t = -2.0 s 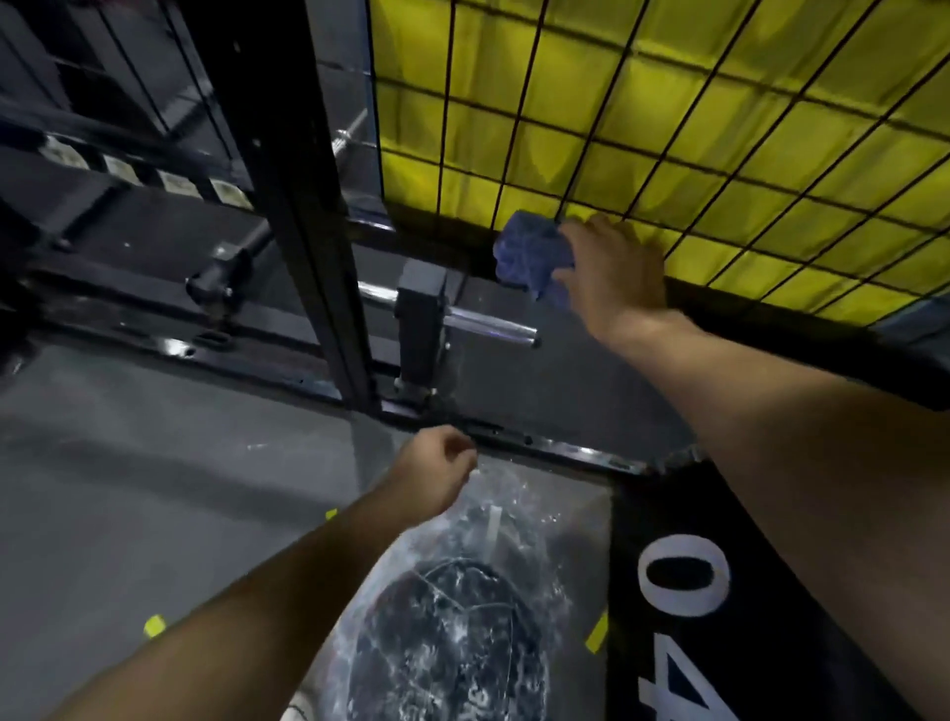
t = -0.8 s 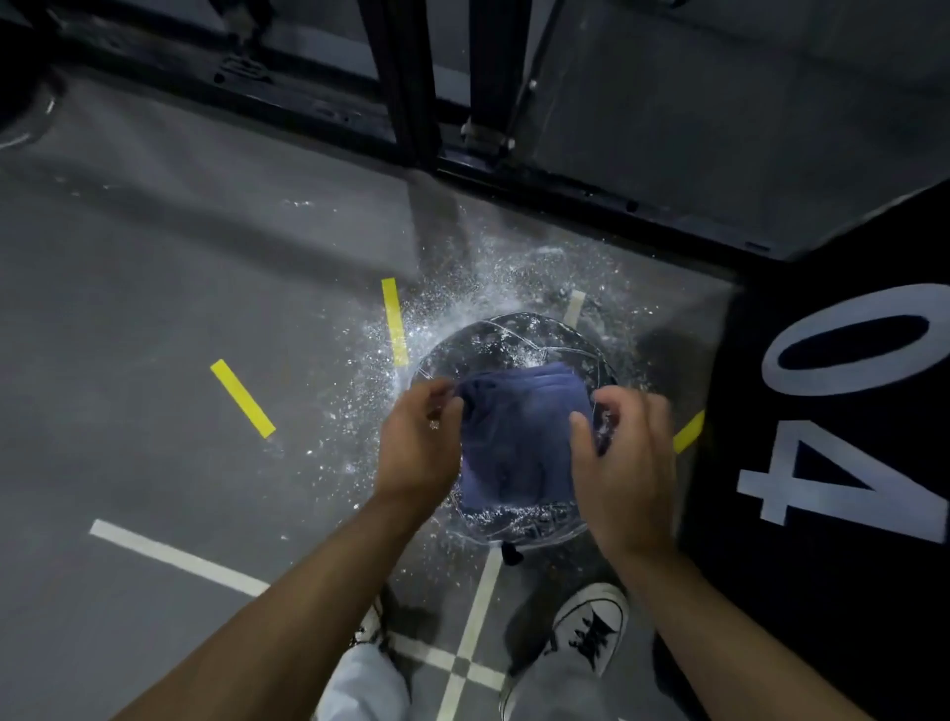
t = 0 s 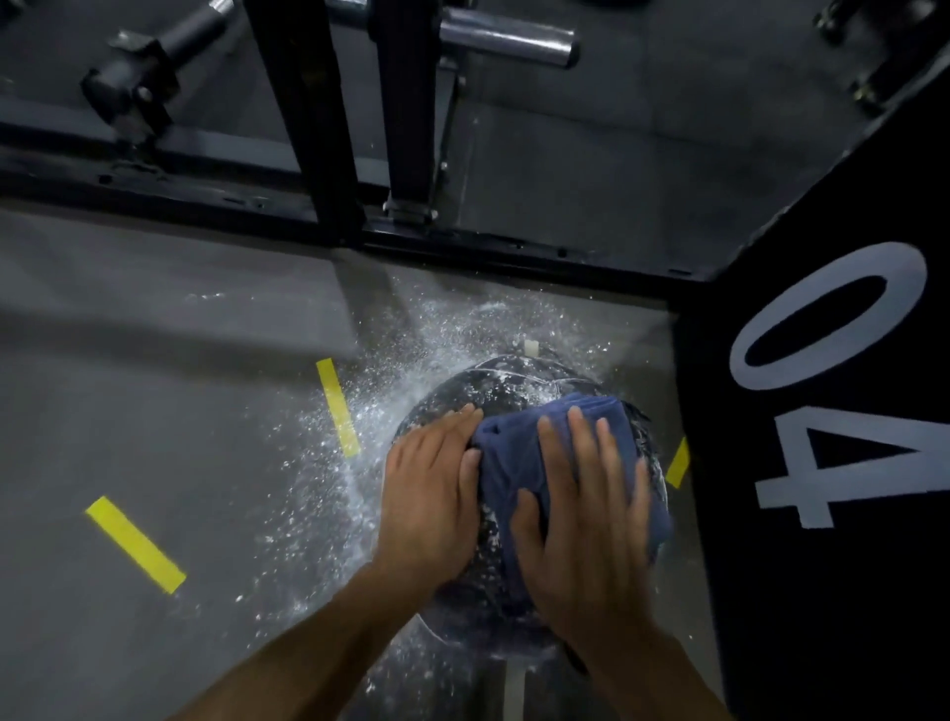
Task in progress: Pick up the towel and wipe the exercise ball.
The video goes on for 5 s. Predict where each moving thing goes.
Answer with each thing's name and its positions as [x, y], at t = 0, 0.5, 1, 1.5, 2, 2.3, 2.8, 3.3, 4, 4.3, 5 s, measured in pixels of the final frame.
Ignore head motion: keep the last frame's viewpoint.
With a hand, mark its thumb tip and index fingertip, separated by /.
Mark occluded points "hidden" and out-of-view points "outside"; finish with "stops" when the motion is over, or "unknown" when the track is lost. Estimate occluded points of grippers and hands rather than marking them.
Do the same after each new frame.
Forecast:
blue towel: [552, 468] [530, 392] [559, 554] [544, 458] [572, 563] [573, 523] [558, 545] [556, 521] [545, 429] [513, 544] [551, 421]
black 3 kg exercise ball: [522, 505] [528, 504] [535, 509] [529, 516] [530, 523] [517, 525] [510, 528] [500, 510] [510, 504] [512, 493] [519, 490]
left hand: [464, 441]/[473, 416] [480, 446]/[484, 417] [485, 465]/[495, 430] [464, 489]/[471, 467] [578, 461]/[595, 429] [539, 459]/[549, 436] [506, 474]/[511, 417] [468, 469]/[448, 418] [497, 429]/[500, 391] [482, 431]/[495, 388] [467, 456]/[460, 412]
right hand: [533, 485]/[552, 425] [528, 383]/[516, 373] [510, 616]/[522, 535] [515, 473]/[522, 412] [531, 621]/[530, 545] [593, 550]/[579, 454] [573, 628]/[577, 520] [551, 537]/[581, 461] [549, 428]/[568, 374] [481, 621]/[486, 548] [526, 447]/[534, 391]

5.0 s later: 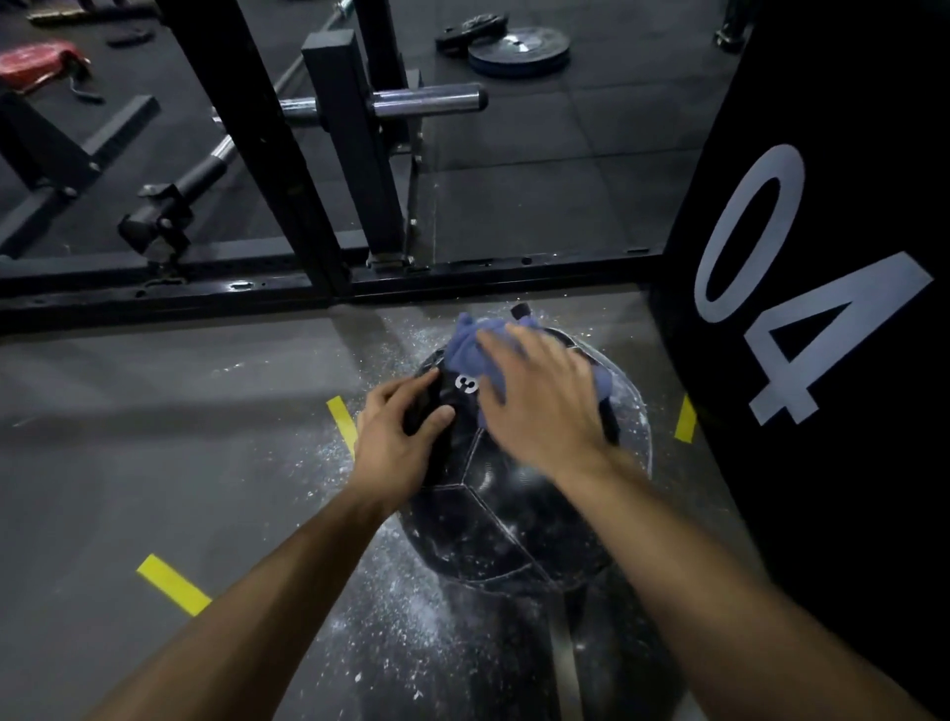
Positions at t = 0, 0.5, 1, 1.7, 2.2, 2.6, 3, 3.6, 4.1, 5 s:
blue towel: [502, 349] [550, 417] [548, 325] [565, 432] [517, 351] [497, 308] [470, 430] [514, 330] [539, 331] [451, 352]
black 3 kg exercise ball: [520, 458] [536, 461] [526, 468] [502, 457] [484, 429] [481, 417] [478, 399] [477, 410] [488, 410] [468, 367]
left hand: [445, 408]/[433, 374] [511, 380]/[515, 337] [465, 391]/[469, 361] [444, 355]/[443, 347] [478, 325]/[476, 316] [468, 320]/[445, 296] [469, 300]/[442, 287] [419, 347]/[396, 336] [401, 370]/[389, 396] [438, 290]/[433, 274]
right hand: [483, 374]/[483, 330] [504, 467]/[509, 406] [552, 337]/[554, 321] [533, 478]/[566, 424] [510, 359]/[516, 318] [502, 297]/[491, 283] [452, 482]/[452, 426] [511, 326]/[518, 294] [545, 325]/[541, 290] [453, 374]/[442, 325]

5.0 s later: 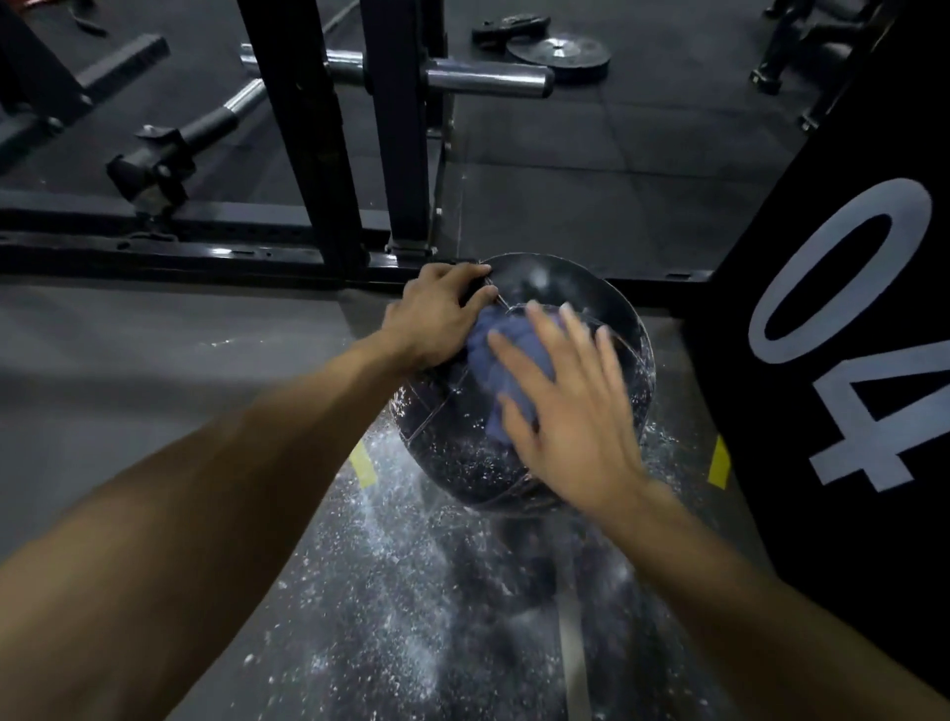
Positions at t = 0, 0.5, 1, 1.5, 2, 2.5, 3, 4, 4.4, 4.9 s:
blue towel: [512, 364] [551, 279] [539, 374] [557, 297] [578, 363] [597, 318] [568, 316] [571, 356] [573, 299] [602, 385]
black 3 kg exercise ball: [522, 384] [519, 365] [542, 354] [521, 344] [529, 376] [531, 402] [537, 400] [550, 424] [545, 435] [575, 428]
left hand: [497, 288]/[487, 269] [502, 296]/[497, 264] [495, 273]/[490, 257] [444, 311]/[424, 294] [530, 307]/[505, 277] [546, 364]/[521, 321] [558, 379]/[539, 331] [512, 360]/[470, 323] [527, 361]/[482, 326] [545, 338]/[509, 307]
right hand: [512, 391]/[505, 331] [552, 271]/[555, 237] [512, 409]/[508, 352] [552, 312]/[567, 265] [570, 382]/[585, 331] [607, 310]/[590, 293] [577, 307]/[556, 282] [554, 388]/[548, 326] [583, 303]/[566, 321] [586, 451]/[594, 366]

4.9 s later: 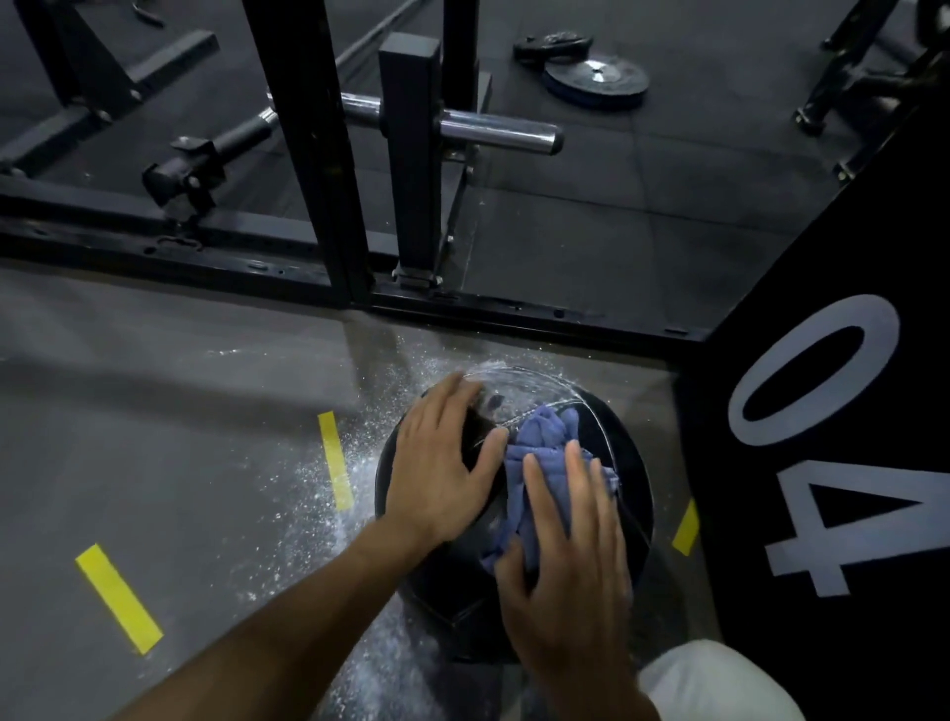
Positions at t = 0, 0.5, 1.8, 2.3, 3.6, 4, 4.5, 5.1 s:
blue towel: [543, 476] [557, 418] [583, 490] [626, 492] [514, 371] [466, 457] [494, 390] [503, 449]
black 3 kg exercise ball: [514, 513] [521, 525] [514, 557] [504, 549] [453, 498] [453, 492] [466, 516] [462, 560]
left hand: [497, 423]/[475, 380] [510, 458]/[487, 411] [371, 437]/[392, 481] [383, 455]/[424, 500] [415, 406]/[394, 380] [410, 397]/[394, 377] [439, 445]/[416, 402] [421, 506]/[407, 457]
right hand: [518, 538]/[538, 456] [567, 414]/[562, 389] [600, 515]/[598, 444] [636, 509]/[637, 450] [514, 359]/[503, 378] [440, 509]/[449, 430] [505, 386]/[492, 387] [493, 471]/[504, 409]

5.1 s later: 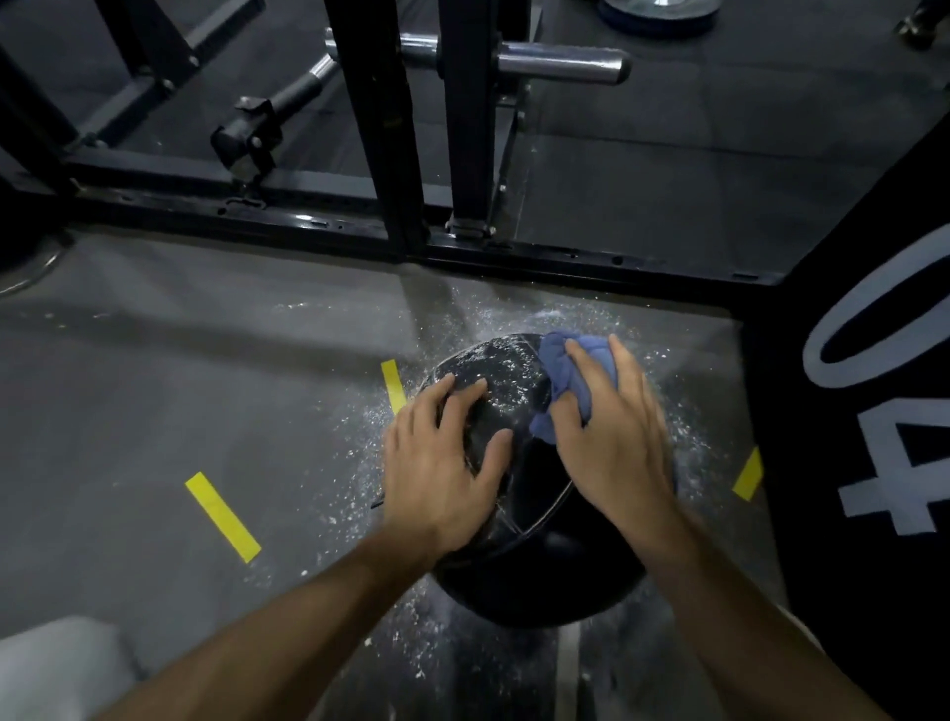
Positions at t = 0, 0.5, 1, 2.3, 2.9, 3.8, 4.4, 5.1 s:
blue towel: [573, 378] [558, 425] [538, 526] [684, 605] [624, 644] [670, 568] [682, 632] [610, 461]
black 3 kg exercise ball: [534, 479] [518, 478] [528, 504] [569, 619] [580, 623] [585, 632] [586, 642] [490, 490]
left hand: [496, 428]/[478, 387] [494, 365]/[500, 342] [537, 388]/[550, 358] [588, 478]/[603, 438] [590, 479]/[597, 436] [581, 472]/[586, 438] [490, 466]/[517, 538] [470, 376]/[465, 336]
right hand: [564, 397]/[572, 341] [539, 465]/[572, 402] [499, 535]/[543, 478] [673, 618]/[722, 566] [563, 665]/[619, 600] [636, 588]/[685, 524] [669, 656]/[749, 591] [610, 480]/[650, 425]

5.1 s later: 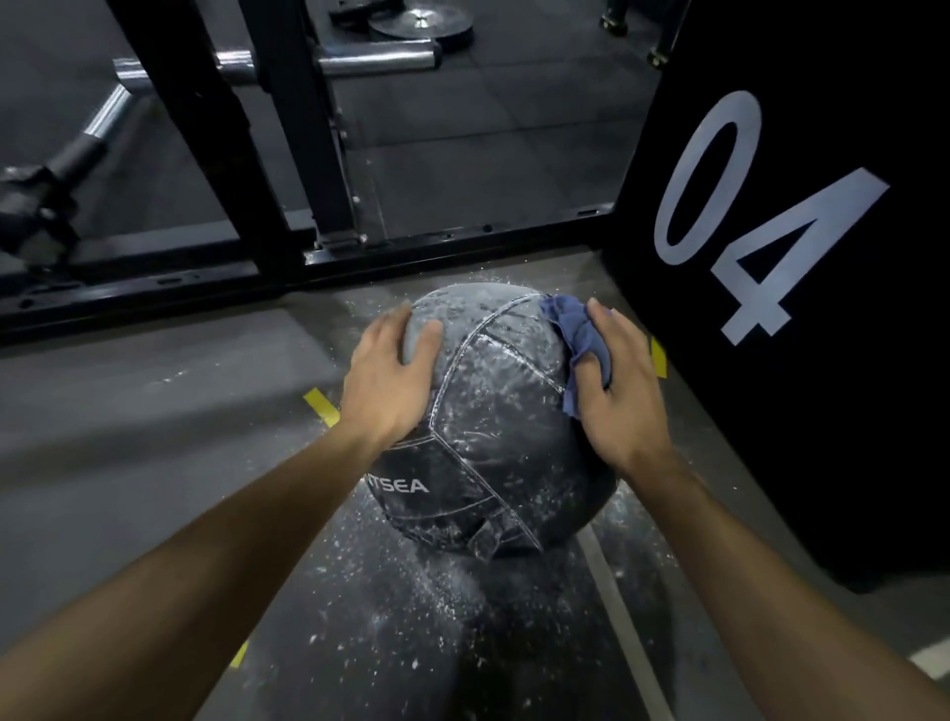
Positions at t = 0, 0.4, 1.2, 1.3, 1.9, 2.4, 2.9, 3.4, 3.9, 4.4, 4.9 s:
blue towel: [579, 345] [574, 416] [600, 297] [588, 308] [576, 445] [580, 298] [620, 377] [555, 490] [603, 333] [556, 492] [582, 338]
black 3 kg exercise ball: [490, 419] [515, 417] [532, 407] [531, 406] [535, 393] [549, 424] [556, 475] [559, 471] stops
left hand: [434, 318]/[405, 299] [493, 311]/[468, 284] [515, 308]/[484, 285] [513, 305]/[484, 282] [508, 292]/[481, 274] [551, 348]/[515, 313] [535, 339]/[521, 324] [538, 340]/[529, 327] [548, 335]/[532, 328] [547, 335]/[524, 325] [555, 335]/[528, 326]
right hand: [588, 354]/[595, 304] [547, 447]/[583, 385] [602, 296]/[589, 294] [589, 309]/[581, 282] [554, 481]/[554, 422] [592, 292]/[577, 292] [624, 375]/[613, 343] [515, 546]/[502, 466] [608, 332]/[601, 346] [534, 553]/[507, 481] [585, 310]/[578, 314]

